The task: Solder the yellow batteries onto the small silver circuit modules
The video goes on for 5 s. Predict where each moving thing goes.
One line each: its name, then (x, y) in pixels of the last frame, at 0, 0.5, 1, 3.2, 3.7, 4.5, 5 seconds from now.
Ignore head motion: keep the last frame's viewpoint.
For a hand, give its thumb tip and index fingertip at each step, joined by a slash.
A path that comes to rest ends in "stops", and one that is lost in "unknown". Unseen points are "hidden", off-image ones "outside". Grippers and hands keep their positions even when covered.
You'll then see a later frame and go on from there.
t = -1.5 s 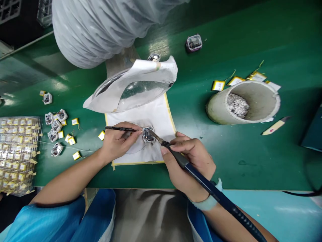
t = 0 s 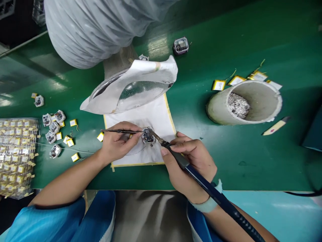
dark blue soldering iron: (195, 175) (193, 175) (191, 176) (192, 171) (271, 209) (196, 177) (194, 173)
black tweezers: (121, 131) (122, 129) (124, 128) (94, 129) (107, 134) (131, 144) (136, 142)
small silver circuit module: (144, 58) hidden hidden (104, 127) (146, 134) stops
thin solder wire: (80, 151) (80, 151) (80, 151) (80, 151) (80, 151) (84, 148) (87, 143)
left hand: (141, 134)/(140, 130) (140, 130)/(136, 134) (139, 129)/(136, 134) (104, 132)/(101, 124) (148, 144)/(139, 134) (132, 139)/(137, 137) (135, 136)/(141, 131)
right hand: (163, 147)/(172, 153) (160, 147)/(169, 152) (158, 147)/(166, 153) (167, 149)/(176, 150) (228, 172)/(241, 175) (161, 151)/(170, 148) (162, 147)/(171, 153)

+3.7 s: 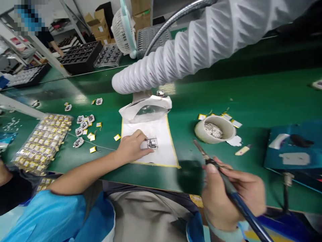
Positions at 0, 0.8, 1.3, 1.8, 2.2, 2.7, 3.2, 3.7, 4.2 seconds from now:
dark blue soldering iron: (230, 190) (184, 165) (183, 163) (181, 164) (180, 165) (184, 167) (185, 167) (181, 163) (189, 168)
black tweezers: (124, 135) (141, 144) (144, 144) (145, 144) (146, 145) (119, 140) (113, 136) (141, 153) (133, 133)
small yellow battery: (117, 137) (117, 137) (117, 137) (117, 137) (117, 137) (117, 138) (117, 138) (155, 149) (147, 137)
thin solder wire: (103, 147) (107, 139) (110, 137) (110, 136) (110, 136) (100, 140) stops
left hand: (153, 150)/(147, 141) (142, 141)/(146, 140) (144, 140)/(150, 136) (146, 140)/(148, 138) (146, 140)/(148, 138) (127, 141)/(127, 136) (121, 139)/(117, 138) (152, 148)/(153, 148) (141, 132)/(144, 131)
right hand: (204, 163)/(216, 172) (163, 147)/(169, 147) (163, 147)/(169, 151) (162, 147)/(167, 150) (161, 148)/(166, 152) (164, 149)/(171, 152) (164, 147)/(170, 150) (158, 148)/(166, 145) (168, 148)/(174, 152)

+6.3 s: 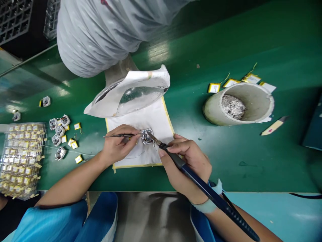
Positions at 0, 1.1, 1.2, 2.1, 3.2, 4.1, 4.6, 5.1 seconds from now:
dark blue soldering iron: (191, 174) (192, 174) (192, 175) (190, 176) (195, 174) (189, 176) (188, 176) (198, 175)
black tweezers: (122, 136) (120, 134) (120, 133) (124, 138) (123, 136) (125, 139) (123, 139) (147, 142)
left hand: (139, 135)/(139, 138) (139, 133)/(139, 134) (138, 133)/(138, 133) (140, 134)/(142, 132) (139, 135)/(141, 131) (140, 134)/(141, 134) (140, 134)/(142, 134) (144, 144)/(146, 135)
right hand: (162, 148)/(169, 154) (162, 148)/(170, 154) (162, 148)/(170, 154) (160, 148)/(167, 153) (163, 148)/(172, 153) (159, 148)/(166, 153) (158, 148)/(165, 153) (169, 148)/(177, 152)

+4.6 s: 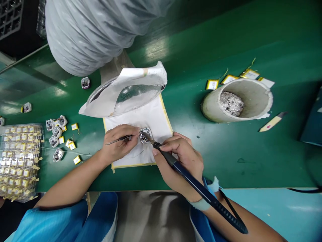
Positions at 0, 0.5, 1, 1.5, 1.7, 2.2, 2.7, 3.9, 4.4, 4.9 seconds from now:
dark blue soldering iron: (186, 175) (196, 174) (180, 156) (187, 163) (196, 176) outside (190, 173) (187, 174) (189, 174) (187, 161)
black tweezers: (121, 139) (145, 141) (67, 109) (89, 126) (99, 135) (133, 148) (128, 146) (135, 144) (135, 146) (77, 128)
small silver circuit module: (145, 135) (144, 136) (69, 105) (51, 104) (42, 104) stops
small silver circuit module: (86, 83) (86, 83) (86, 83) (77, 100) (103, 133) (146, 137) stops
small yellow battery: (74, 126) (74, 126) (74, 126) (74, 126) (74, 126) (74, 126) (74, 126) (74, 126) (74, 126) (94, 135)
thin solder wire: (81, 154) (81, 154) (81, 154) (81, 154) (81, 154) (81, 154) (84, 150) (87, 147) (85, 148) (82, 165)
left hand: (138, 134)/(140, 134) (143, 143)/(144, 134) (75, 109)/(71, 103) (79, 106)/(77, 98) (105, 137)/(102, 126) (139, 154)/(137, 140) (129, 142)/(132, 141) (135, 138)/(134, 141) (134, 140)/(134, 143) (80, 132)/(83, 128)
right hand: (156, 147)/(163, 152) (167, 147)/(176, 151) (163, 148)/(174, 152) (165, 148)/(175, 149) (164, 147)/(173, 150) (270, 160)/(303, 171) (158, 148)/(168, 150) (157, 149)/(164, 154) (157, 149)/(164, 154) (164, 152)/(174, 155)

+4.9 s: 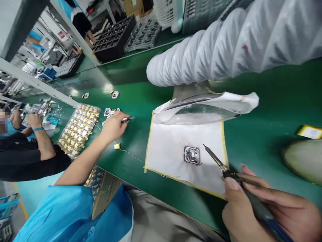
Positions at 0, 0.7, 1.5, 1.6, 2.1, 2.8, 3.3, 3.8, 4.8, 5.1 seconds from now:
dark blue soldering iron: (252, 202) (246, 204) (268, 224) (266, 222) (265, 221) (255, 216) (263, 220) (264, 222) (261, 219) (261, 219)
black tweezers: (128, 119) (179, 164) (170, 138) (162, 135) (169, 136) (171, 139) (170, 140) (171, 137) (170, 137) (168, 134)
small yellow battery: (141, 131) (194, 170) (176, 147) stops
left hand: (129, 123)/(132, 120) (191, 166)/(198, 167) (181, 140)/(185, 135) (181, 140)/(182, 137) (188, 143)/(189, 142) (190, 147)/(193, 147) (189, 151)/(194, 148) (189, 147)/(193, 146) (188, 146)/(190, 144) (186, 145)/(187, 142)
right hand: (218, 177)/(228, 187) (199, 169)/(219, 165) (219, 172)/(231, 182) (217, 171)/(229, 181) (215, 171)/(229, 182) (210, 170)/(222, 180) (215, 171)/(229, 181) stops

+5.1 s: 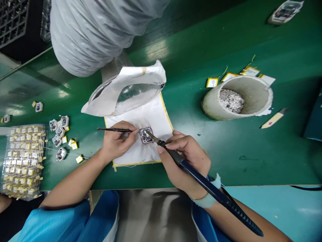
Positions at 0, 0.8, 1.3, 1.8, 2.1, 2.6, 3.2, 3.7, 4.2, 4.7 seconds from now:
dark blue soldering iron: (192, 171) (189, 172) (262, 198) (244, 178) (233, 180) (194, 160) (224, 175) (302, 180) (241, 193) (201, 169)
black tweezers: (118, 130) (122, 131) (110, 138) (145, 139) (203, 77) outside outside (130, 136) (141, 159) (132, 146)
small silver circuit module: (146, 135) (146, 135) (146, 135) (159, 133) (311, 26) hidden hidden hidden hidden hidden
small silver circuit module: (286, 12) (286, 12) (286, 12) (286, 12) (286, 12) hidden hidden (127, 145) (147, 136) (147, 136)
thin solder wire: (81, 160) (81, 160) (81, 160) (81, 160) (81, 160) (81, 160) (81, 160) (81, 160) (81, 160) (87, 146)
left hand: (137, 132)/(137, 129) (139, 132)/(140, 131) (122, 136)/(131, 133) (157, 139)/(159, 127) (301, 45)/(312, 11) (268, 11)/outside (255, 22)/(245, 8) (129, 149)/(132, 134) (139, 163)/(138, 154) (131, 141)/(134, 143)
right hand: (160, 146)/(168, 150) (158, 146)/(166, 151) (207, 149)/(219, 155) (220, 148)/(219, 152) (211, 150)/(212, 155) (183, 150)/(193, 151) (202, 148)/(207, 153) (272, 147)/(283, 144) (191, 160)/(203, 153) (162, 141)/(174, 146)

